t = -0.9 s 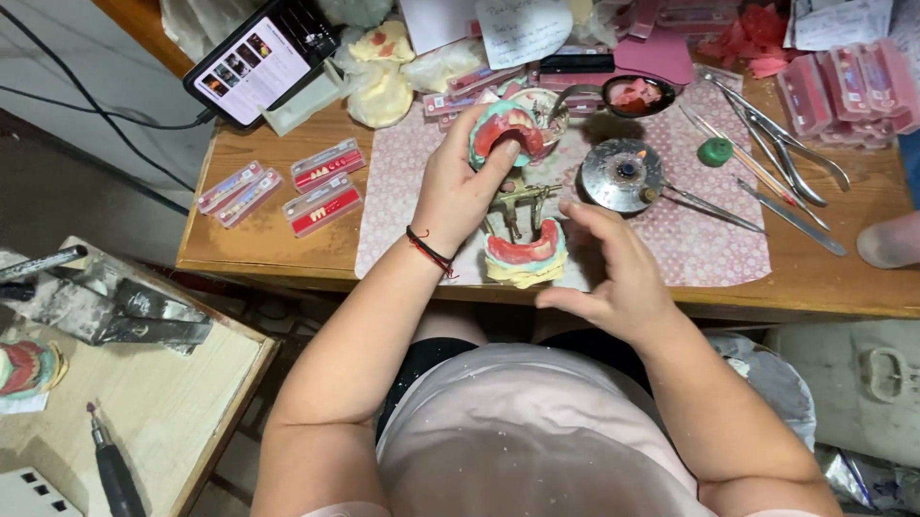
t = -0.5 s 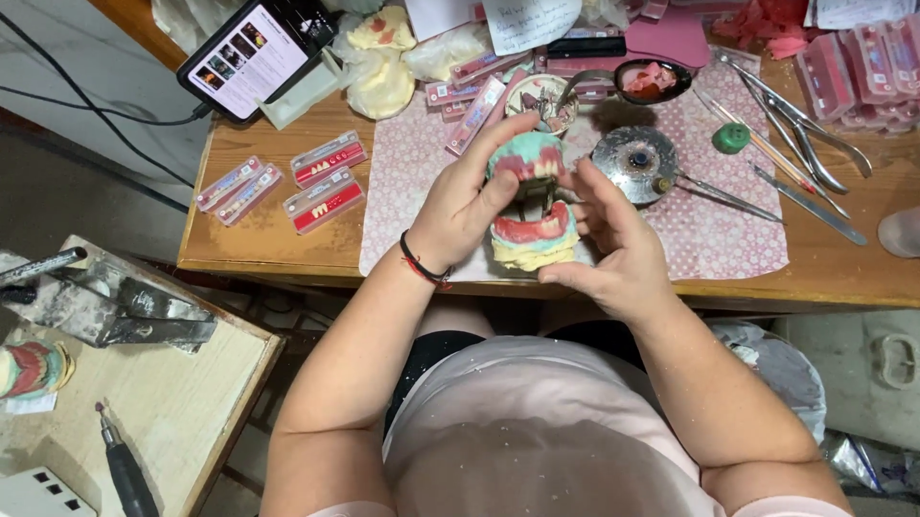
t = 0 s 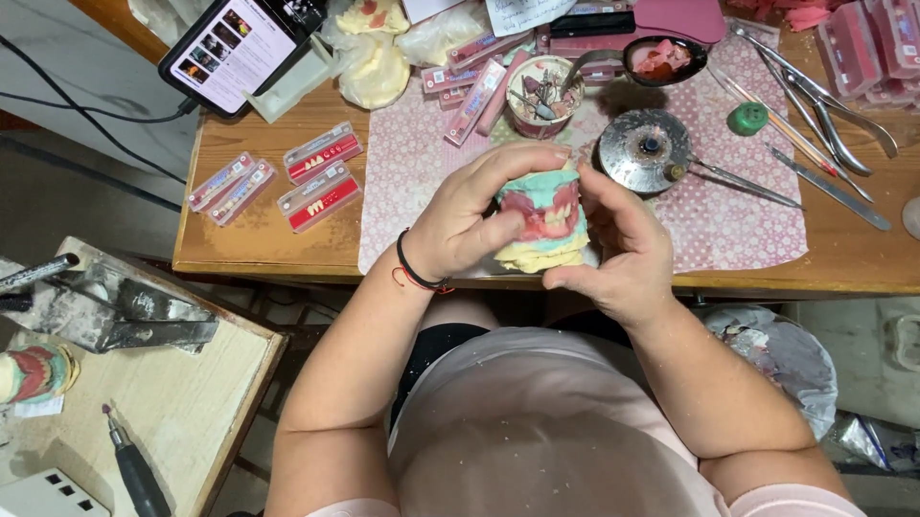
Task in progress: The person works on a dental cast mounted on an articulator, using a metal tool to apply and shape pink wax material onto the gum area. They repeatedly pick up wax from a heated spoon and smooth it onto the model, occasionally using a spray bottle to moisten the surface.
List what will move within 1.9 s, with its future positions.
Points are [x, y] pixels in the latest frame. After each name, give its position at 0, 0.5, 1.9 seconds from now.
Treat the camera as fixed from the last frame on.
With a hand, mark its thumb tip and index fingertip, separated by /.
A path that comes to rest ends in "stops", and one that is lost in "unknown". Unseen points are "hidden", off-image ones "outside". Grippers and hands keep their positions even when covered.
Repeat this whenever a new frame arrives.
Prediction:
left hand: [523, 219]/[559, 155] [543, 305]/[559, 163] [499, 174]/[535, 126]
right hand: [543, 287]/[588, 171] [547, 291]/[589, 174] [558, 276]/[585, 161]

